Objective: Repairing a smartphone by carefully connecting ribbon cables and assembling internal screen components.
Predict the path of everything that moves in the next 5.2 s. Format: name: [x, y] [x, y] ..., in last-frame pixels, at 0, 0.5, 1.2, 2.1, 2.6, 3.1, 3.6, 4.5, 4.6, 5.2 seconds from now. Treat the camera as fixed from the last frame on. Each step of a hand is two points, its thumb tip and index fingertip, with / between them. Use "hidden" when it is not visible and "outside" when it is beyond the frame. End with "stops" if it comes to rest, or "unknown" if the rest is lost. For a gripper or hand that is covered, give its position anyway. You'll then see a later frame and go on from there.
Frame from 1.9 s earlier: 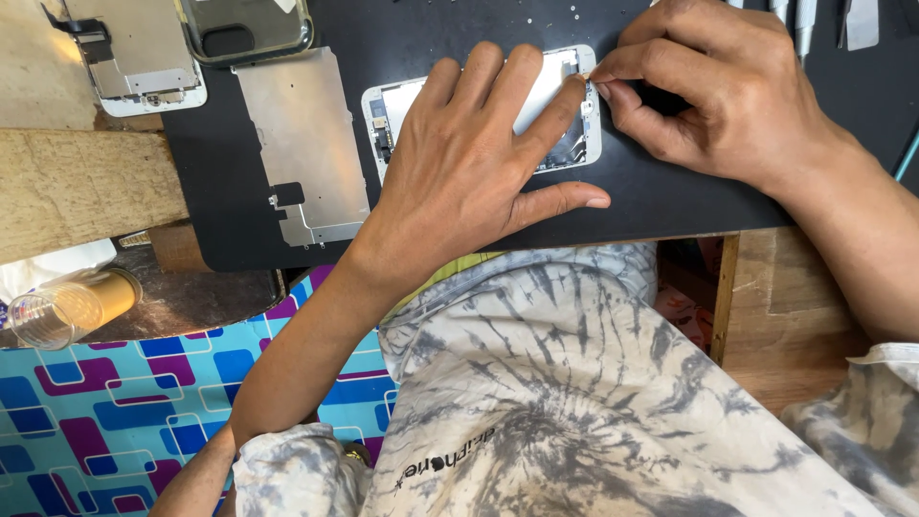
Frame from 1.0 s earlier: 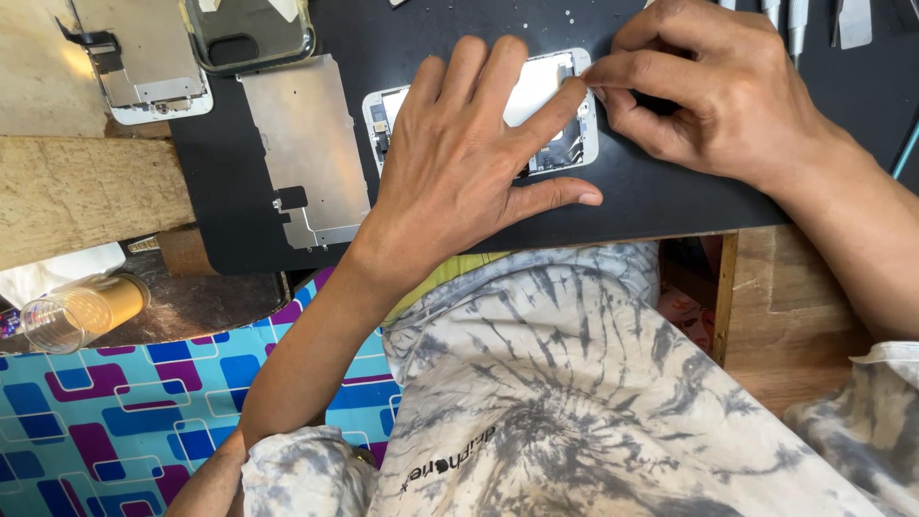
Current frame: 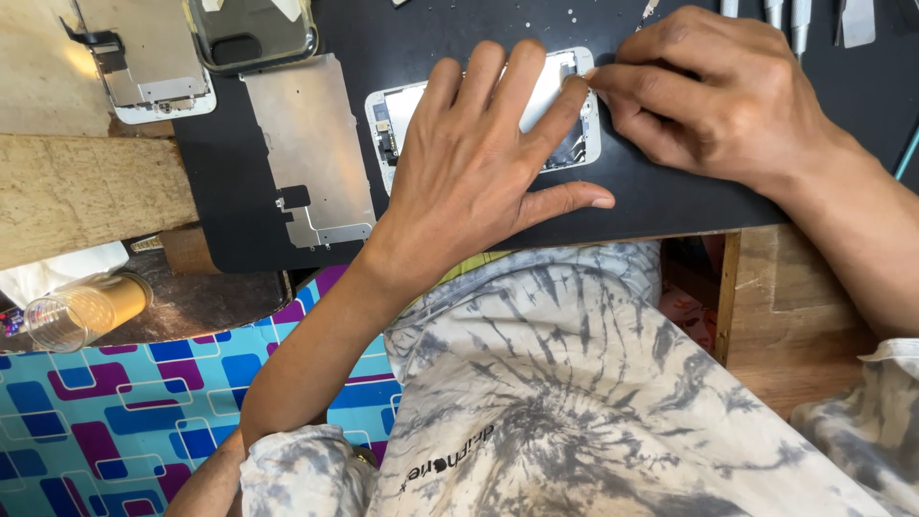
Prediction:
left hand: [619, 186]/[567, 71] [616, 188]/[578, 71] [629, 206]/[574, 80] [628, 219]/[578, 76] [619, 206]/[572, 89] [605, 180]/[564, 92] [604, 180]/[564, 91] [615, 191]/[563, 82] [619, 194]/[567, 86] [618, 192]/[572, 88]
right hand: [619, 76]/[605, 76] [621, 89]/[608, 82] [618, 82]/[606, 81] [621, 76]/[612, 70] [614, 81]/[605, 81] [593, 84]/[600, 75] [589, 75]/[609, 69] [608, 87]/[612, 82] stops

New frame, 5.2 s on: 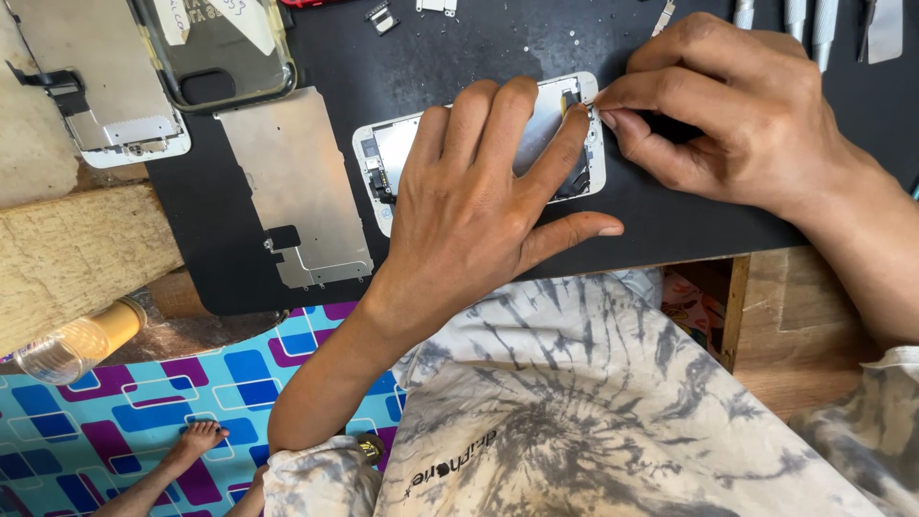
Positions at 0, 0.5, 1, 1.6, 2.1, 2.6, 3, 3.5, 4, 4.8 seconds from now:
white-framed phone screen assembly with shiny back: [480, 154] [480, 154] [480, 154] [480, 154] [480, 154] [485, 153] [484, 159] [480, 185] [477, 199] [484, 207]
left hand: [627, 219]/[576, 107] [625, 223]/[574, 107] [627, 217]/[577, 98] [614, 219]/[580, 97] [584, 190]/[580, 103] [563, 179]/[557, 108] [569, 186]/[554, 113] [547, 237]/[496, 181] [511, 243]/[492, 205] [494, 219]/[454, 165]
right hand: [612, 102]/[615, 101] [614, 108]/[611, 108] [614, 110]/[611, 108] [626, 98]/[621, 91] [630, 106]/[619, 75] [637, 119]/[611, 59] [632, 131]/[603, 67] [599, 146]/[613, 104] [605, 142]/[627, 132] [654, 223]/[665, 166]

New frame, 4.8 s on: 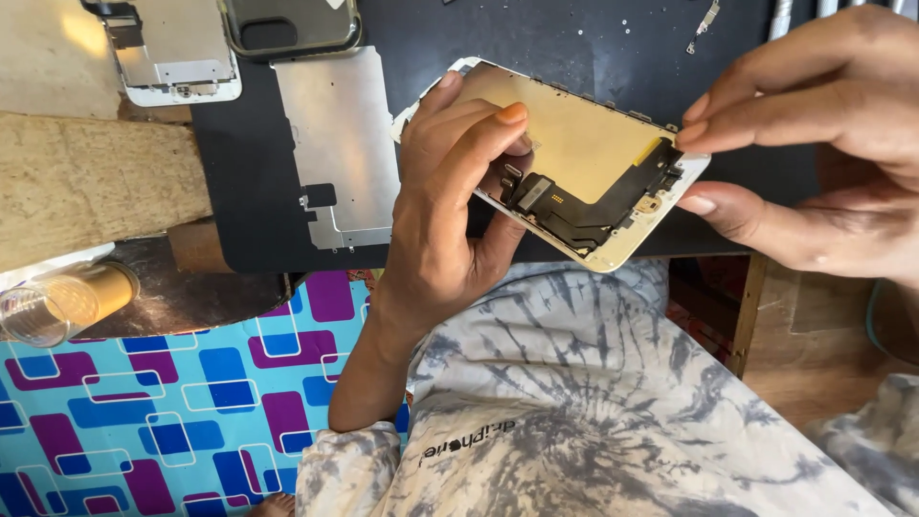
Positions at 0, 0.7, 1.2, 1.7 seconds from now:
white-framed phone screen assembly with shiny back: [543, 161] [546, 164] [549, 163] [538, 134]
left hand: [538, 185]/[519, 117] [541, 186]/[524, 122] [538, 184]/[534, 127] [568, 174]/[585, 135]
right hand: [687, 201]/[704, 144] [703, 188]/[691, 164] [704, 201]/[696, 167] [676, 153]/[677, 123]

